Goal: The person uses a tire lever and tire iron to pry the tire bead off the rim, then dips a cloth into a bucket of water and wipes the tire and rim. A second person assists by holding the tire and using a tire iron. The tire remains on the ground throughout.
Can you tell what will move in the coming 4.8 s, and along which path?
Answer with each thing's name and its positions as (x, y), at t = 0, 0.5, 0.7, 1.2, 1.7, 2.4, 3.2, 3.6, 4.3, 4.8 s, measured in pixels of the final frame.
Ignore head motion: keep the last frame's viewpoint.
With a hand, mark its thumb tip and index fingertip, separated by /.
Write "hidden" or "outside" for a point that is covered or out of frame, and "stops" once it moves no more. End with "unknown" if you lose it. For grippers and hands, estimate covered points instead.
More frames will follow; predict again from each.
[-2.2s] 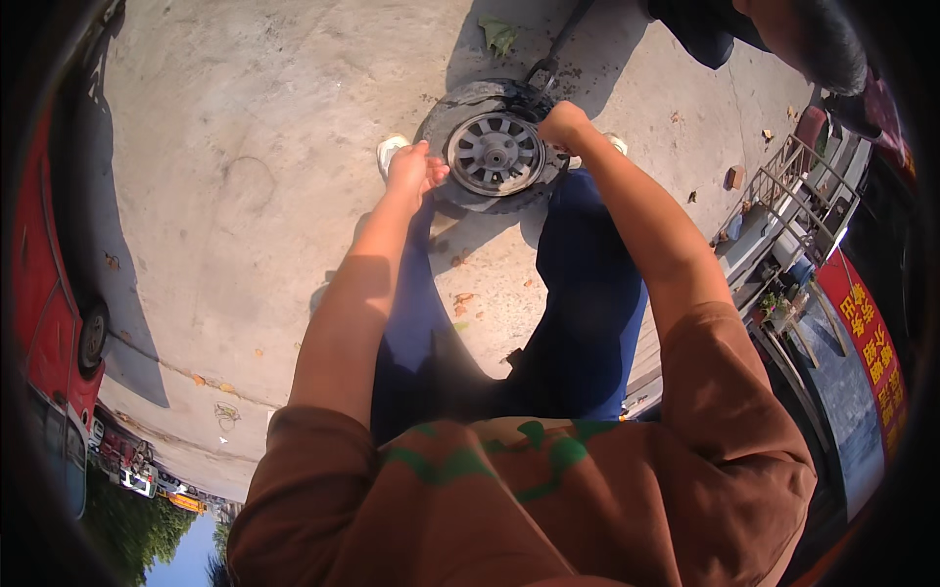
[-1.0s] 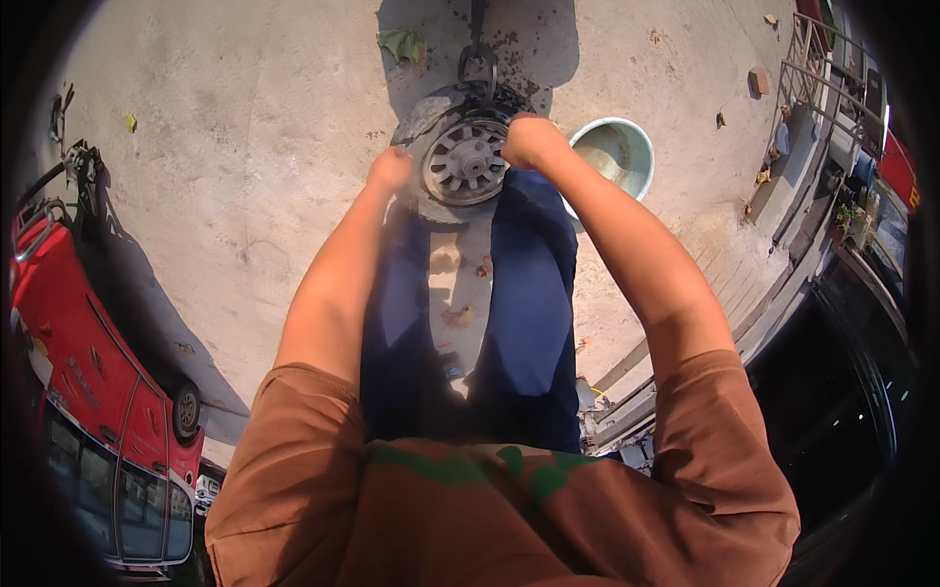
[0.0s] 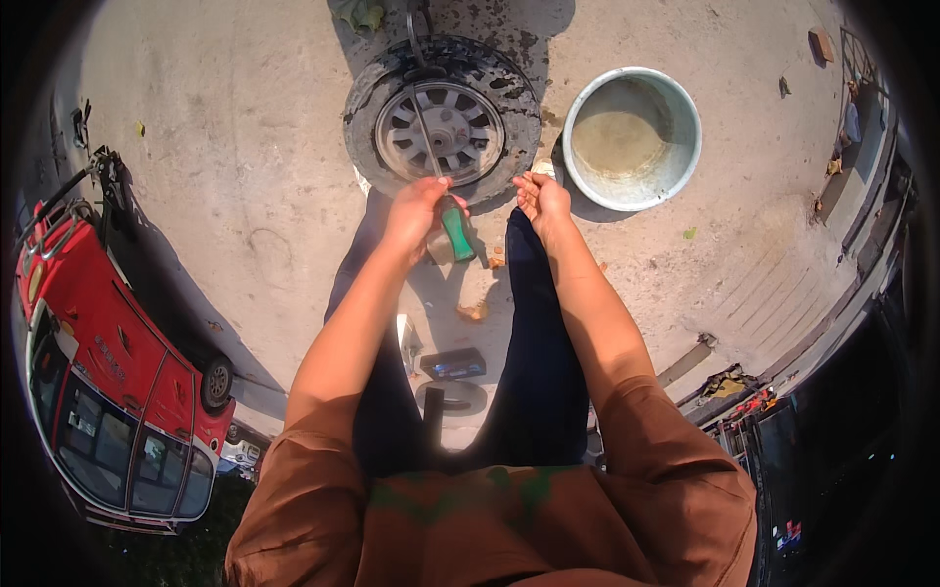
green-handled screwdriver: (439, 176) (427, 180) (431, 170) (492, 180) (549, 112) (563, 10) outside (415, 13) (402, 39) (389, 56)
pale blue plastic basin: (632, 139) (673, 118) (696, 109) stops
left hand: (443, 184)/(452, 189) (427, 179)/(440, 185) (430, 171)/(444, 175) (497, 178)/(504, 194) (548, 189)/(556, 189) (309, 241)/(326, 237) (289, 258)/(307, 248) (268, 237)/(285, 229) (148, 233)/(165, 211) (96, 139)/(125, 125)
right hand: (532, 179)/(522, 177) (613, 138)/(608, 133) (645, 115)/(638, 112) (513, 248)/(513, 206) (582, 160)/(596, 129) (660, 66)/(655, 21) outside outside (444, 20)/(451, 28) (433, 58)/(442, 58)

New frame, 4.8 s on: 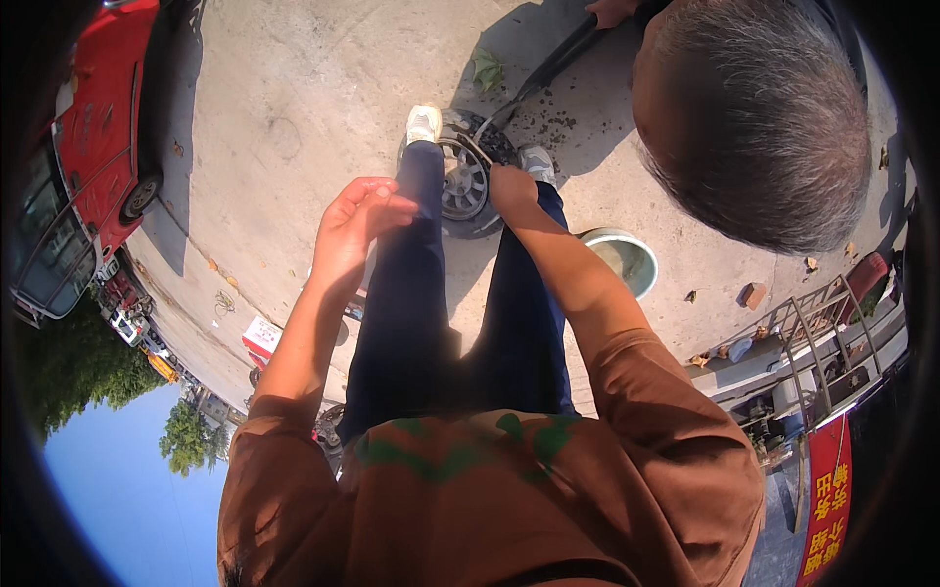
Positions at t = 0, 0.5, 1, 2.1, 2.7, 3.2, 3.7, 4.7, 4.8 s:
green-handled screwdriver: (480, 154) (470, 149) (477, 151) (469, 135) (479, 150) (481, 149) (499, 170) (516, 164) (519, 168)
left hand: (386, 187)/(397, 187) (354, 231)/(367, 228) (368, 298)/(378, 290) (314, 243)/(327, 241) (343, 244)/(355, 242) (367, 230)/(381, 227) (368, 239)/(381, 238) (459, 210)/(469, 214) (472, 208)/(482, 211)
right hand: (497, 179)/(500, 179) (483, 174)/(483, 173) (493, 174)/(494, 170) (491, 143)/(493, 137) (502, 163)/(504, 158) (504, 156)/(504, 153) (526, 188)/(523, 183) (550, 170)/(547, 168) (551, 180)/(548, 178)

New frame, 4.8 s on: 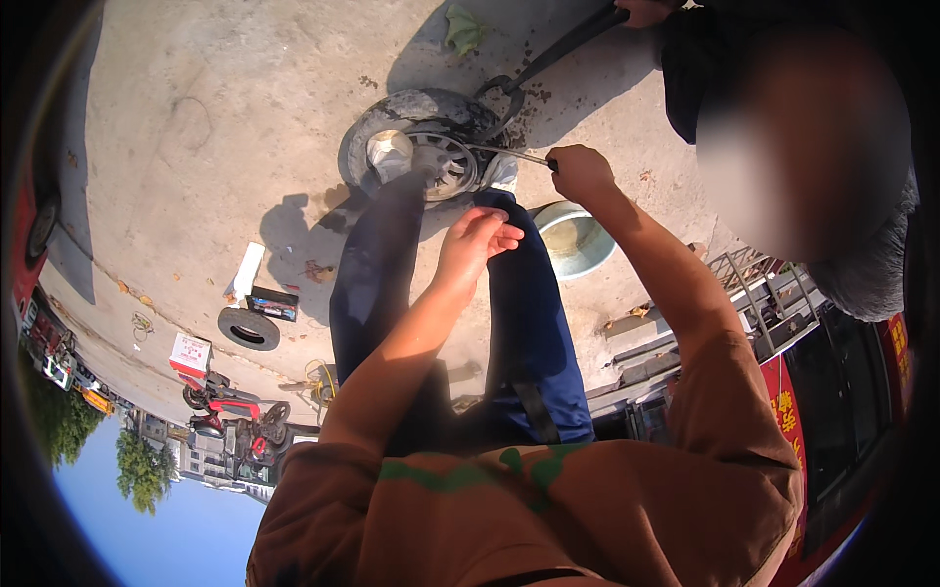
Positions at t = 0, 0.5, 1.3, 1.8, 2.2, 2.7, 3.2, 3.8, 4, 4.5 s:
green-handled screwdriver: (521, 156) (504, 184) (506, 184) (484, 182) (513, 188) (490, 192) (484, 191) (505, 175) (495, 166) (452, 183)
left hand: (497, 215)/(506, 217) (481, 218)/(486, 220) (433, 207)/(440, 208) (437, 247)/(443, 250) (424, 236)/(429, 239) (487, 189)/(501, 202) (482, 192)/(490, 197) (430, 227)/(435, 233) (424, 223)/(430, 229) (425, 212)/(433, 218)
right hand: (561, 172)/(555, 168) (524, 218)/(526, 214) (529, 221)/(530, 206) (499, 221)/(499, 209) (529, 226)/(531, 217) (514, 221)/(508, 218) (486, 218)/(481, 212) (528, 180)/(532, 189) (514, 170)/(519, 178) (450, 200)/(445, 200)

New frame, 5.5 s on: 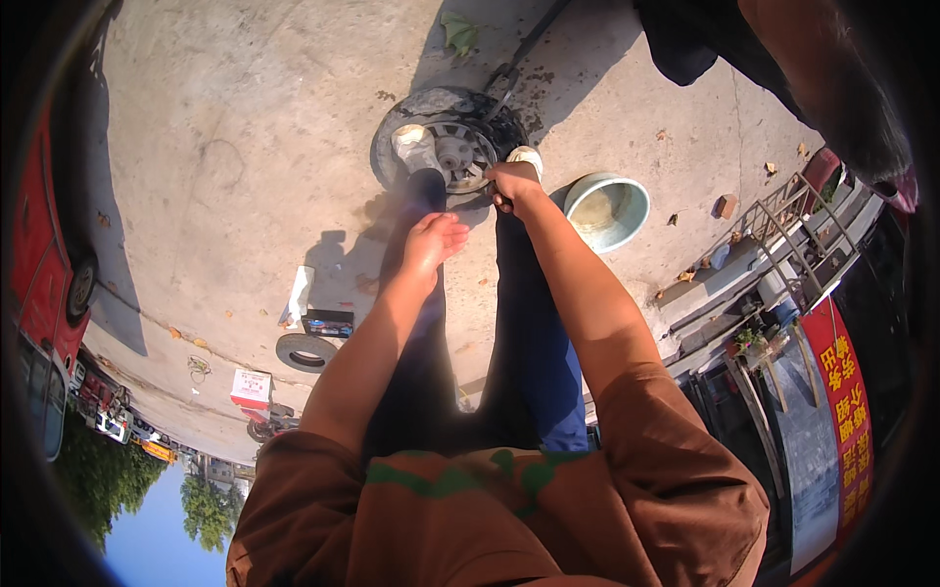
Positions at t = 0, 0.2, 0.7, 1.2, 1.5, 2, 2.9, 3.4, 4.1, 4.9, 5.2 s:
green-handled screwdriver: (486, 179) (501, 174) (508, 148) (514, 151) (508, 157) (503, 144) (481, 137) hidden hidden (467, 145) (466, 167)
left hand: (449, 215)/(456, 218) (440, 214)/(447, 218) (419, 223)/(425, 221) (439, 305)/(438, 296) (453, 337)/(450, 328) (485, 331)/(482, 322) (407, 255)/(410, 251) (426, 227)/(427, 222) (462, 201)/(456, 202) (487, 157)/(499, 165) (462, 187)/(472, 193)
right hand: (484, 178)/(484, 176) (499, 164)/(501, 172) (514, 144)/(517, 153) (527, 151)/(527, 156) (523, 162)/(523, 168) (519, 148)/(519, 154) (498, 156)/(500, 154) (473, 128)/(478, 124) (482, 134)/(487, 125) (487, 170)/(488, 172) (463, 198)/(470, 186)

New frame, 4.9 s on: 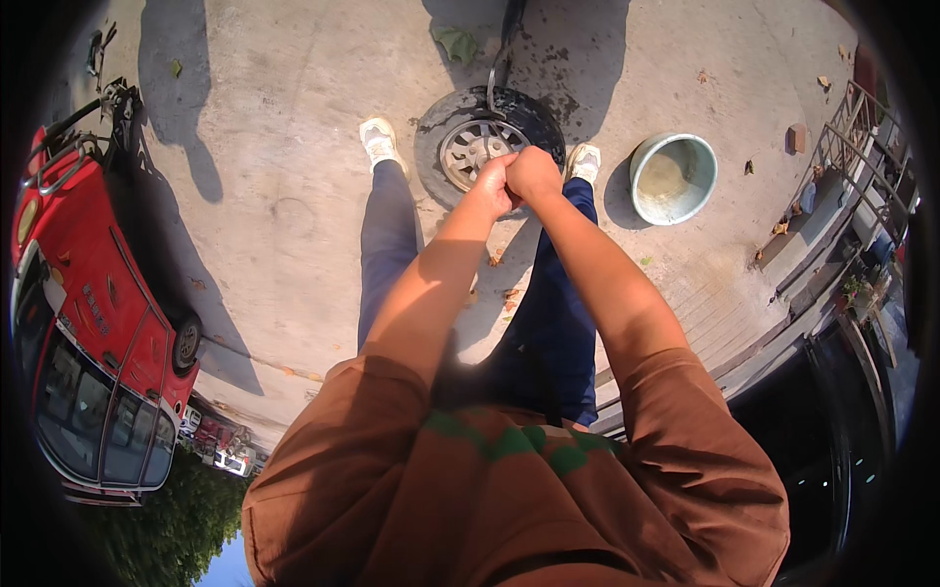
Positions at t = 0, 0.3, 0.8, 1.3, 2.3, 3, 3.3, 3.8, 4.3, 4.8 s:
green-handled screwdriver: (492, 147) (503, 168) (528, 169) (632, 156) (596, 149) (597, 167) (596, 176) (592, 174) (565, 195) (554, 197)
left hand: (516, 153)/(532, 157) (508, 188)/(519, 191) (462, 181)/(447, 181) (408, 161)/(419, 171) (408, 114)/(411, 133) (423, 96)/(419, 115) (433, 94)/(425, 111) (428, 97)/(421, 110) (473, 154)/(470, 161) (513, 201)/(519, 209)
right hand: (516, 165)/(521, 167) (504, 199)/(511, 186) (546, 208)/(552, 193) (610, 195)/(613, 194) (579, 161)/(576, 163) (572, 176)/(569, 176) (571, 183)/(567, 185) (574, 180)/(571, 187) (552, 228)/(548, 234) (565, 245)/(571, 225)

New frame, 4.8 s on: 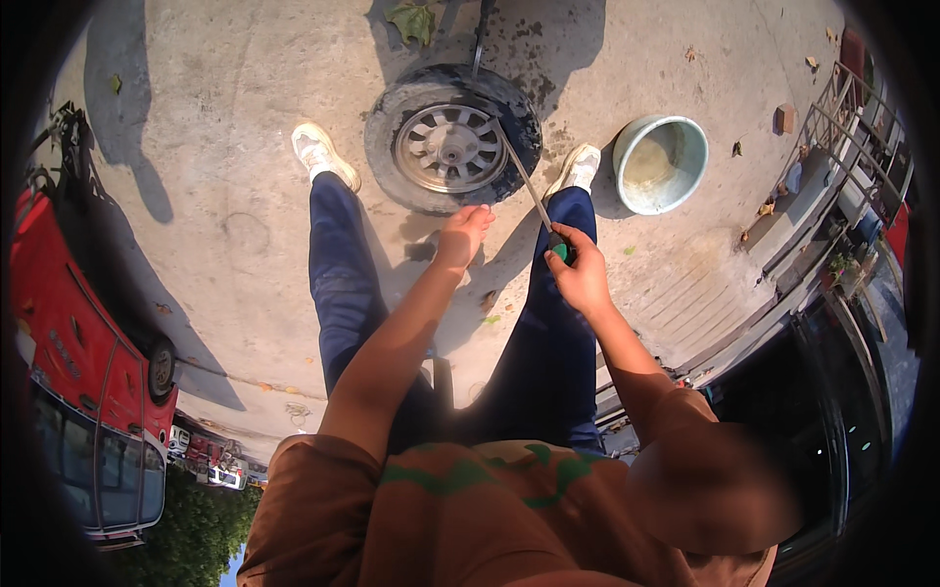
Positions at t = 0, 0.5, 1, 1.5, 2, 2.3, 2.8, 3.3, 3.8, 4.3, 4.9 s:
green-handled screwdriver: (535, 198) (540, 185) (539, 169) (549, 139) (539, 148) (528, 191) (517, 166) (512, 171) (541, 195) (542, 189) (516, 185)
left hand: (485, 204)/(492, 211) (508, 196)/(513, 204) (523, 192)/(533, 201) (501, 201)/(508, 210) (498, 196)/(508, 207) (525, 180)/(533, 192) (523, 169)/(511, 185) (519, 179)/(512, 198) (481, 145)/(506, 173) (432, 174)/(468, 188) (460, 197)/(484, 210)
right hand: (551, 254)/(555, 229) (562, 238)/(560, 208) (580, 211)/(566, 188) (589, 166)/(580, 150) (566, 170)/(565, 155) (555, 211)/(539, 208) (540, 208)/(536, 193) (531, 228)/(528, 203) (560, 214)/(550, 205) (549, 223)/(549, 204) (517, 201)/(520, 188)

